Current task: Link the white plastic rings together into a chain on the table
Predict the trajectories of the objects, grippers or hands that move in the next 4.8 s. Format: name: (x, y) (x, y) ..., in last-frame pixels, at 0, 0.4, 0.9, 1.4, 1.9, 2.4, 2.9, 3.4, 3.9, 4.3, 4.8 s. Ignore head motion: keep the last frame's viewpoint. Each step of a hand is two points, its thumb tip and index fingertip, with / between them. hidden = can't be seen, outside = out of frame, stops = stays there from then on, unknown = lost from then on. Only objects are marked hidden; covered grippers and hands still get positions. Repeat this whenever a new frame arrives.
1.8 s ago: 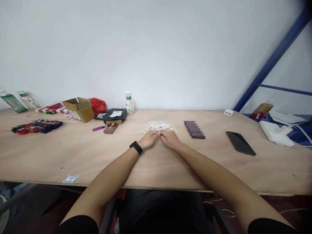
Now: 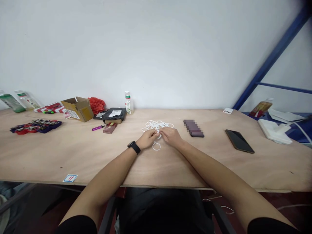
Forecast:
white plastic ring: (158, 134) (156, 132) (157, 141) (152, 145) (147, 149) (147, 149) (147, 149) (147, 149) (147, 149) hidden hidden
white plastic ring: hidden hidden hidden hidden hidden hidden (160, 133) (157, 133) (159, 141) (160, 140) (155, 148)
left hand: (160, 133)/(155, 138) (160, 135)/(154, 138) (164, 148)/(160, 140) (162, 143)/(157, 143) (151, 134)/(152, 135) (160, 145)/(157, 142) (158, 138)/(157, 133) (159, 136)/(155, 138) (159, 138)/(155, 142) (160, 140)/(156, 144) (161, 142)/(150, 144)
right hand: (160, 132)/(158, 132) (160, 130)/(158, 128) (166, 135)/(161, 132) (164, 136)/(160, 133) (161, 135)/(159, 135) (173, 133)/(168, 131) (164, 134)/(163, 135) (159, 133)/(159, 135) (159, 137)/(158, 137) (162, 139)/(160, 140) (174, 130)/(170, 127)

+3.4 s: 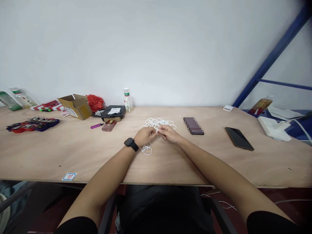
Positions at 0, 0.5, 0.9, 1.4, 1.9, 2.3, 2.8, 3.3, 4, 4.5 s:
white plastic ring: (157, 131) (158, 139) (160, 137) (155, 146) (153, 151) stops
white plastic ring: hidden hidden hidden hidden (167, 127) (166, 126) (160, 137) (159, 139) (157, 141) (156, 147)
left hand: (158, 134)/(155, 136) (159, 135)/(154, 140) (160, 138)/(155, 142) (161, 140)/(150, 142) (162, 145)/(154, 145) (161, 141)/(156, 142) (161, 136)/(158, 137) (160, 136)/(155, 140) (161, 141)/(151, 142) (157, 134)/(158, 130)
right hand: (158, 130)/(159, 133) (159, 134)/(157, 135) (161, 136)/(160, 137) (173, 127)/(170, 125) (169, 131)/(167, 126) (167, 127)/(165, 128) (160, 135)/(160, 134) (160, 135)/(158, 135) (166, 131)/(160, 128) (161, 132)/(160, 132)

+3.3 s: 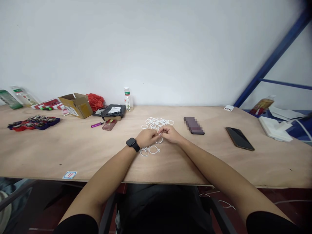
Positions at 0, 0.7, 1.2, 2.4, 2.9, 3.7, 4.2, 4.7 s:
white plastic ring: (159, 138) (158, 141) (157, 147) stops
white plastic ring: hidden hidden (157, 130) (159, 135) (153, 141) (153, 141) (153, 141) hidden
white plastic ring: hidden hidden hidden hidden (154, 129) (157, 130) (153, 134) (157, 139)
left hand: (161, 135)/(155, 139) (161, 140)/(152, 141) (158, 133)/(158, 129) (161, 136)/(157, 139) (154, 130)/(153, 132) (156, 129)/(159, 127) (151, 130)/(155, 133) (157, 138)/(157, 141)
right hand: (160, 134)/(159, 134) (166, 130)/(161, 127) (161, 131)/(160, 132) (162, 135)/(158, 136) (160, 135)/(155, 133) (159, 127)/(161, 129) (165, 126)/(163, 125) (169, 127)/(169, 122)

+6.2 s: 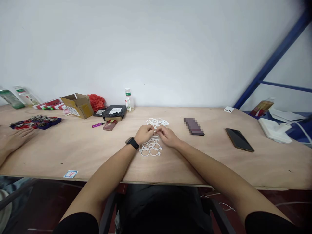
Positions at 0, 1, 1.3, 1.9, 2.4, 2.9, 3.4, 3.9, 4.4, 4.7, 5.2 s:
white plastic ring: (155, 133) (152, 138) hidden hidden hidden hidden hidden hidden hidden hidden hidden
white plastic ring: hidden (148, 126) (156, 130) (159, 132) (158, 131) (155, 135) (155, 135) hidden hidden hidden hidden
white plastic ring: hidden hidden hidden hidden hidden hidden (160, 128) (157, 131) (157, 132) (158, 132) (159, 137)
left hand: (152, 131)/(154, 134) (149, 127)/(150, 126) (156, 131)/(157, 132) (159, 133)/(158, 135) (157, 133)/(156, 134) (151, 128)/(151, 129) (152, 131)/(153, 129) (157, 129)/(157, 129) (157, 130)/(155, 132) (157, 131)/(155, 133) (148, 126)/(149, 125)
right hand: (159, 133)/(156, 132) (157, 137)/(154, 138) (159, 132)/(156, 128) (161, 133)/(158, 131) (161, 132)/(157, 126) (160, 132)/(153, 128) (161, 127)/(157, 125) (158, 130)/(155, 130) (159, 131)/(155, 131) (160, 132)/(155, 132) (161, 136)/(154, 134)

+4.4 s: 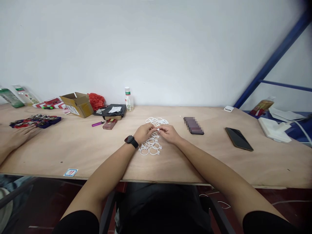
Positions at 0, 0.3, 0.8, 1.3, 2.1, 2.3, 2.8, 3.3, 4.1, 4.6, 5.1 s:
white plastic ring: (157, 131) (157, 131) (158, 136) (159, 141) (159, 141) (159, 141) (159, 141) (159, 141) (159, 141) hidden hidden
white plastic ring: hidden hidden (145, 126) (147, 124) (148, 123) (151, 124) (152, 124) (151, 124) (151, 125) (154, 129) (158, 136)
left hand: (156, 129)/(154, 131) (157, 130)/(155, 132) (148, 125)/(148, 124) (147, 125)/(147, 126) (151, 122)/(149, 124) (152, 123)/(149, 125) (152, 124)/(153, 122) (149, 125)/(153, 124) (147, 126)/(152, 126) (151, 126)/(150, 132) (159, 138)/(159, 136)
right hand: (159, 130)/(154, 130) (159, 131)/(155, 131) (160, 135)/(153, 133) (163, 131)/(157, 129) (162, 130)/(161, 130) (163, 128)/(160, 128) (162, 128)/(159, 126) (164, 128)/(159, 126) (164, 129)/(160, 131) (163, 131)/(156, 127) (163, 131)/(160, 131)

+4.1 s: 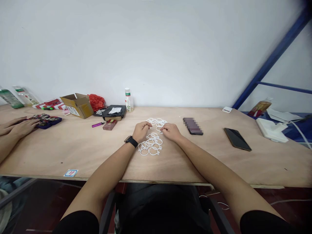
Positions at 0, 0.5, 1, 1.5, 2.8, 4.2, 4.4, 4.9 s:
white plastic ring: (151, 125) (154, 129) (158, 136) hidden hidden hidden hidden hidden
white plastic ring: hidden hidden hidden (154, 128) (155, 125) (157, 130) stops
left hand: (147, 127)/(152, 126) (151, 127)/(150, 132) (159, 139)/(159, 137) (152, 125)/(155, 124) (147, 126)/(152, 126) (157, 130)/(156, 134) stops
right hand: (164, 129)/(160, 131) (163, 132)/(156, 127) (163, 132)/(160, 131) (158, 132)/(153, 133) (163, 131)/(161, 129) (159, 130)/(155, 127) (159, 130)/(154, 128) (160, 130)/(156, 130)

